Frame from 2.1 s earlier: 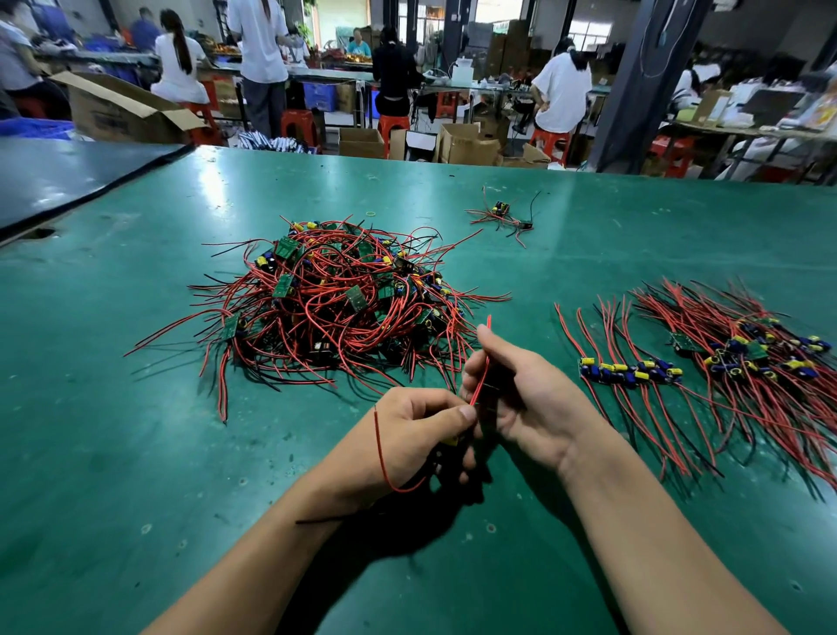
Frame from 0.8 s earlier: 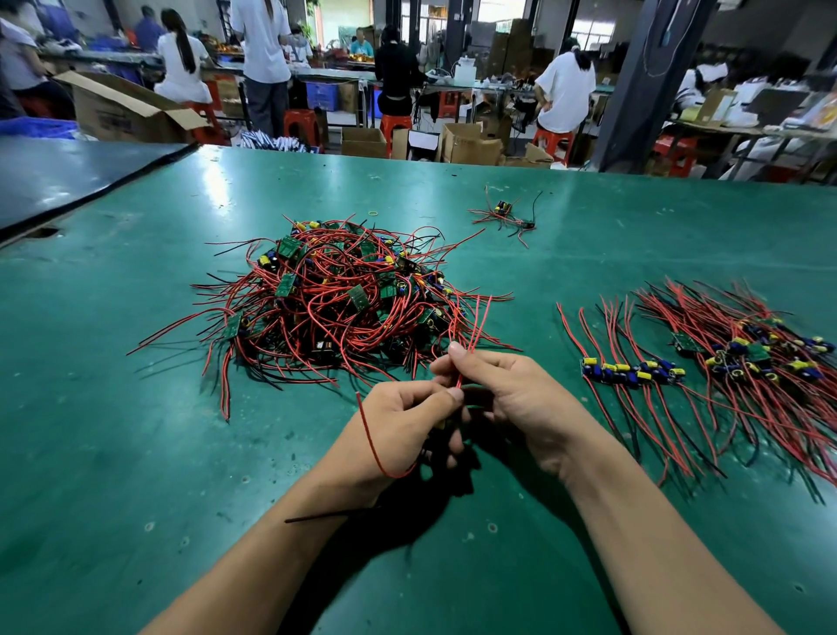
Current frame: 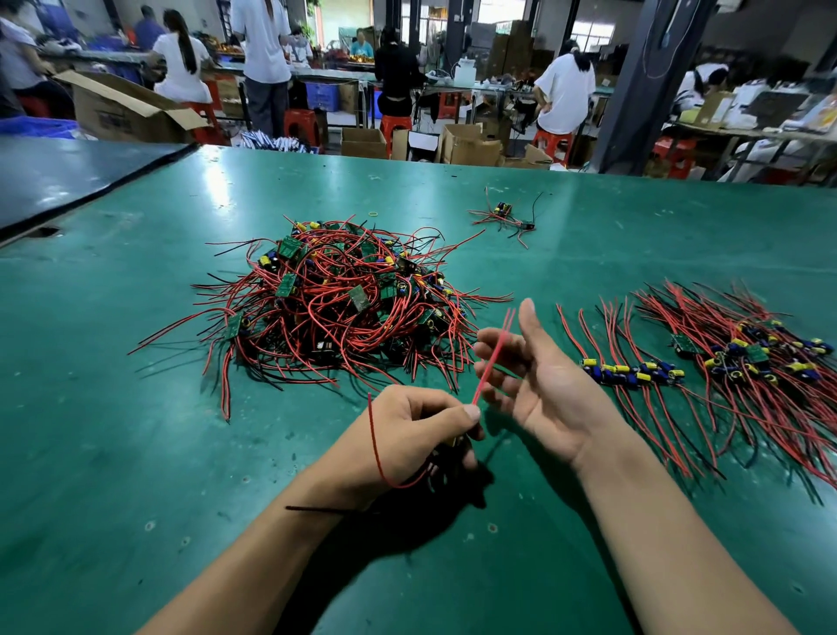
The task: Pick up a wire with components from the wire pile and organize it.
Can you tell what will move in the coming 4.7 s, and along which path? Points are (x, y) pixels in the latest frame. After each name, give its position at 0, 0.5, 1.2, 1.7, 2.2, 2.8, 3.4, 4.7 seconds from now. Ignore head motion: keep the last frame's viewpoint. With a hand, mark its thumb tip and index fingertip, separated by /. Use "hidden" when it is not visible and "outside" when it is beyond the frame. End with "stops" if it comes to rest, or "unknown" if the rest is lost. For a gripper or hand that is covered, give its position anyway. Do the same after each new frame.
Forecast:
small circuit board with red and black wires: (447, 452) (410, 361) (460, 339) (459, 388) (457, 405) (454, 423) (448, 431) (449, 439)
left hand: (474, 406)/(479, 433) (384, 324)/(392, 343) (448, 375)/(458, 362) (455, 377)/(464, 383) (457, 396)/(453, 399) (456, 390)/(461, 399) (469, 409)/(467, 408) (472, 406)/(487, 416)
right hand: (511, 305)/(474, 343) (399, 411)/(410, 403) (465, 332)/(466, 362) (442, 354)/(457, 380) (474, 341)/(459, 355) (449, 349)/(437, 346) (451, 334)/(431, 382) (474, 321)/(443, 379)

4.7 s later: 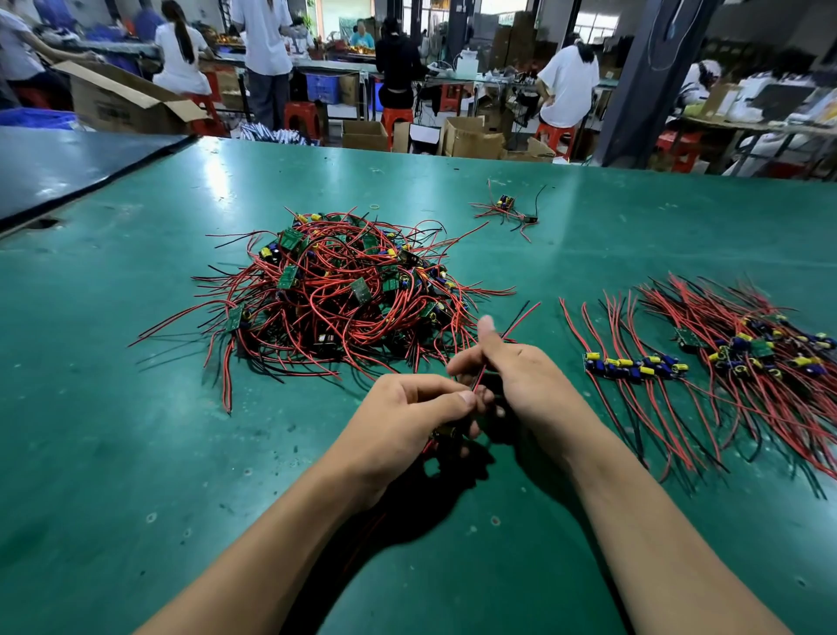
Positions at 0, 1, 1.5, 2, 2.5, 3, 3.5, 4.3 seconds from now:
small circuit board with red and black wires: (451, 432) (443, 431) (445, 442) (437, 430) (445, 452) (442, 455) (450, 391) (499, 340)
left hand: (474, 400)/(490, 409) (468, 394)/(480, 410) (477, 411)/(482, 429) (459, 389)/(471, 405) (482, 427)/(486, 441) (479, 429)/(482, 444) (412, 327)/(453, 356) (418, 335)/(445, 341)
right hand: (477, 313)/(445, 372) (469, 325)/(442, 365) (506, 304)/(500, 360) (444, 334)/(414, 371) (493, 319)/(460, 359) (513, 313)/(475, 345) (490, 312)/(463, 340) (488, 347)/(500, 319)

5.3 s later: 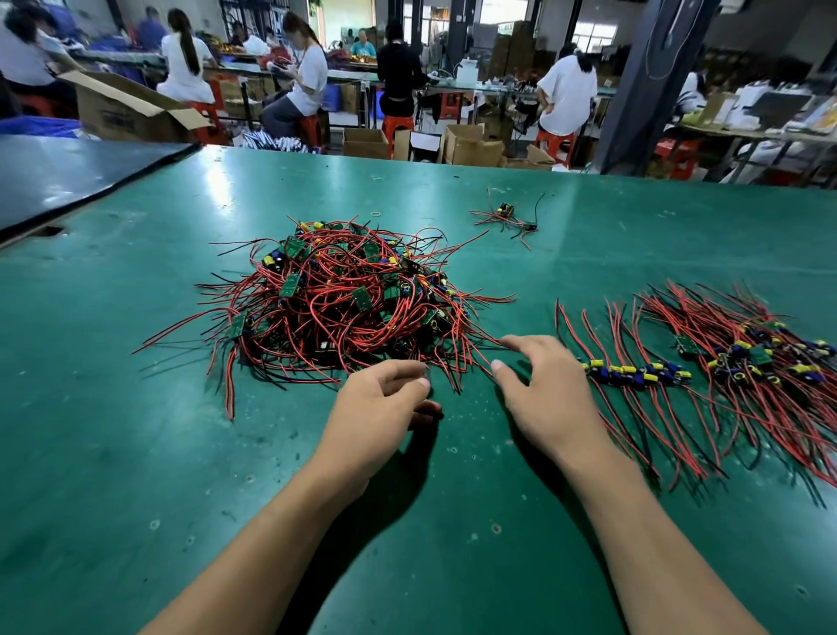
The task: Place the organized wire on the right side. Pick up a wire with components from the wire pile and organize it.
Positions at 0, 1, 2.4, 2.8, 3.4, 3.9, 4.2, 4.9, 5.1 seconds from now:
small circuit board with red and black wires: hidden (458, 353) (552, 363) (506, 402) (459, 419) (474, 389) (471, 399) (455, 424) (450, 425)
left hand: (423, 383)/(430, 369) (452, 395)/(450, 369) (424, 372)/(426, 370) (488, 397)/(487, 399) (452, 393)/(463, 386) (462, 378)/(468, 370) (461, 394)/(468, 387) (461, 390)/(472, 400) (457, 384)/(474, 398)
right hand: (488, 365)/(497, 344) (471, 368)/(471, 364) (558, 296)/(566, 337) (477, 320)/(465, 361) (440, 377)/(443, 370) (461, 341)/(464, 343) (461, 353)/(450, 349) (447, 355)/(427, 381) (451, 363)/(428, 373)

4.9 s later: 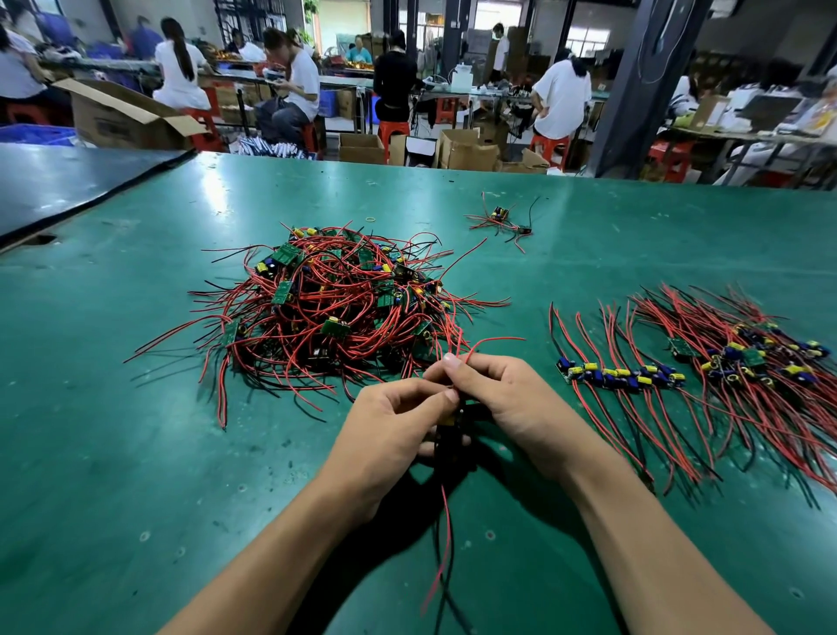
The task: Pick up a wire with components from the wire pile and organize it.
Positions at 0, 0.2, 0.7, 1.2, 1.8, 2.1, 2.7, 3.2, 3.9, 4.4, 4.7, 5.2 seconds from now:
small circuit board with red and black wires: (449, 429) (444, 430) (441, 443) (441, 451) (444, 455) (439, 452) (437, 452) (437, 460) (430, 440) (432, 443) (442, 453) (440, 461)
left hand: (454, 395)/(466, 405) (450, 389)/(468, 402) (458, 399)/(472, 405) (460, 409)/(465, 426) (464, 418)/(470, 433) (462, 401)/(479, 414) (463, 401)/(462, 427) (467, 408)/(464, 432) (448, 385)/(460, 411) (457, 397)/(466, 421) (469, 406)/(472, 432) (470, 412)/(471, 439)
right hand: (440, 360)/(421, 387) (444, 368)/(422, 379) (444, 368)/(443, 385) (435, 365)/(416, 391) (480, 335)/(460, 383) (463, 333)/(434, 377) (463, 345)/(448, 386) (501, 317)/(477, 380) (461, 336)/(426, 357) (454, 348)/(437, 372) (484, 329)/(469, 360) (490, 330)/(479, 357)

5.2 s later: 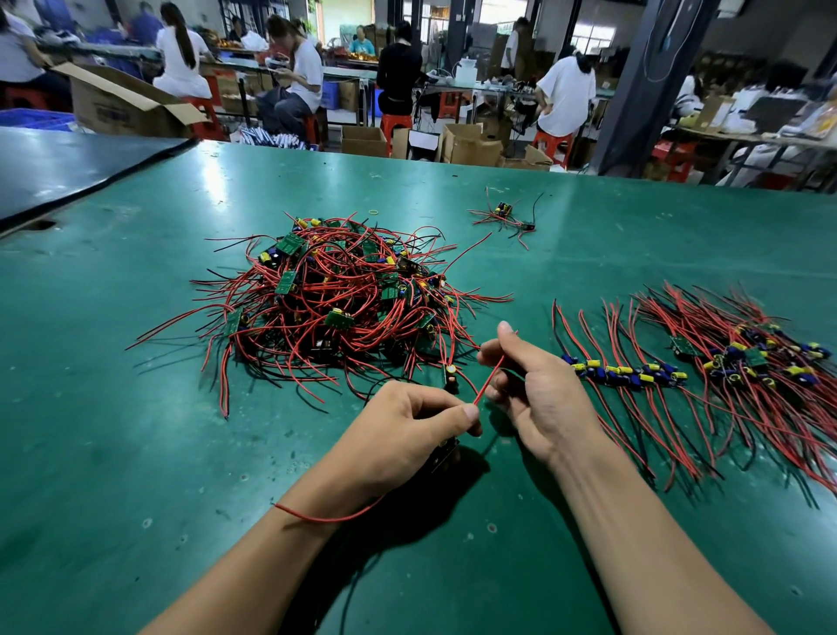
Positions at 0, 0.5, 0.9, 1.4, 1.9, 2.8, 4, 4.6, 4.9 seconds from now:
small circuit board with red and black wires: (442, 454) (444, 446) (425, 381) (451, 333) (458, 380) (451, 420) (440, 435) stops
left hand: (473, 406)/(474, 433) (468, 396)/(472, 419) (406, 336)/(424, 346) (418, 338)/(427, 325) (456, 368)/(453, 379) (460, 388)/(469, 392) (458, 390)/(465, 407) stops
right hand: (494, 325)/(483, 352) (505, 311)/(475, 352) (427, 399)/(432, 398) (452, 331)/(449, 364) (453, 364)/(450, 382) (445, 362)/(456, 364) (463, 340)/(478, 363) (438, 358)/(417, 376) (447, 346)/(430, 374)

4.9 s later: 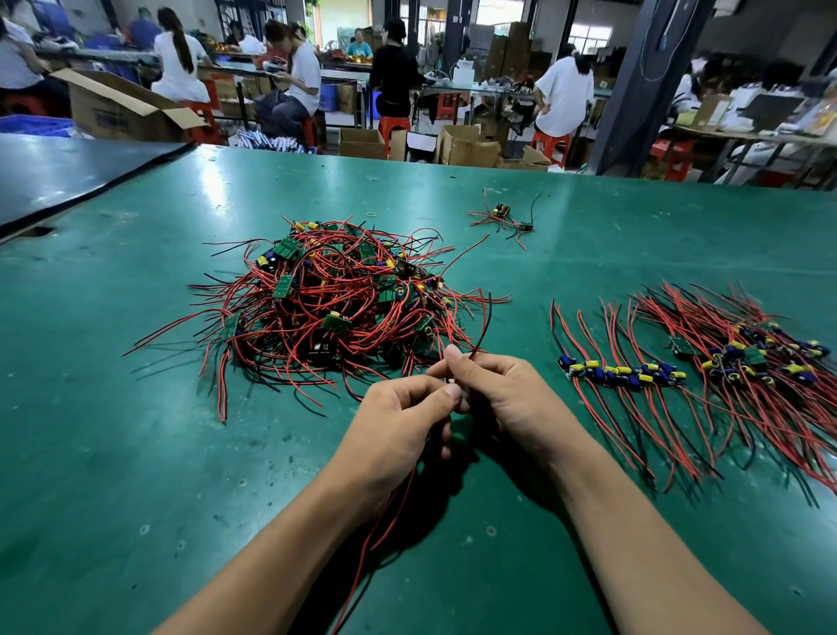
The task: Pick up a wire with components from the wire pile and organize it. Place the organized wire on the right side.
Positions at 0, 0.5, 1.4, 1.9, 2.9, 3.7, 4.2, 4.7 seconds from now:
small circuit board with red and black wires: (433, 439) (442, 447) (437, 452) (437, 446) (431, 407) (565, 352) (553, 362) (553, 362)
small circuit board with red and black wires: (450, 377) (450, 377) (450, 377) (450, 377) (450, 377) (450, 377) (449, 388) (445, 394)
left hand: (458, 388)/(467, 413) (470, 396)/(471, 427) (461, 399)/(474, 421) (465, 396)/(478, 423) (401, 337)/(437, 352) (454, 392)/(464, 382) (449, 406)/(462, 362) (440, 403)/(454, 379)
right hand: (443, 349)/(427, 376) (482, 325)/(472, 356) (473, 328)/(448, 353) (498, 322)/(459, 351) (484, 315)/(458, 343) (536, 340)/(548, 335) (493, 360)/(494, 357) (444, 372)/(449, 381)

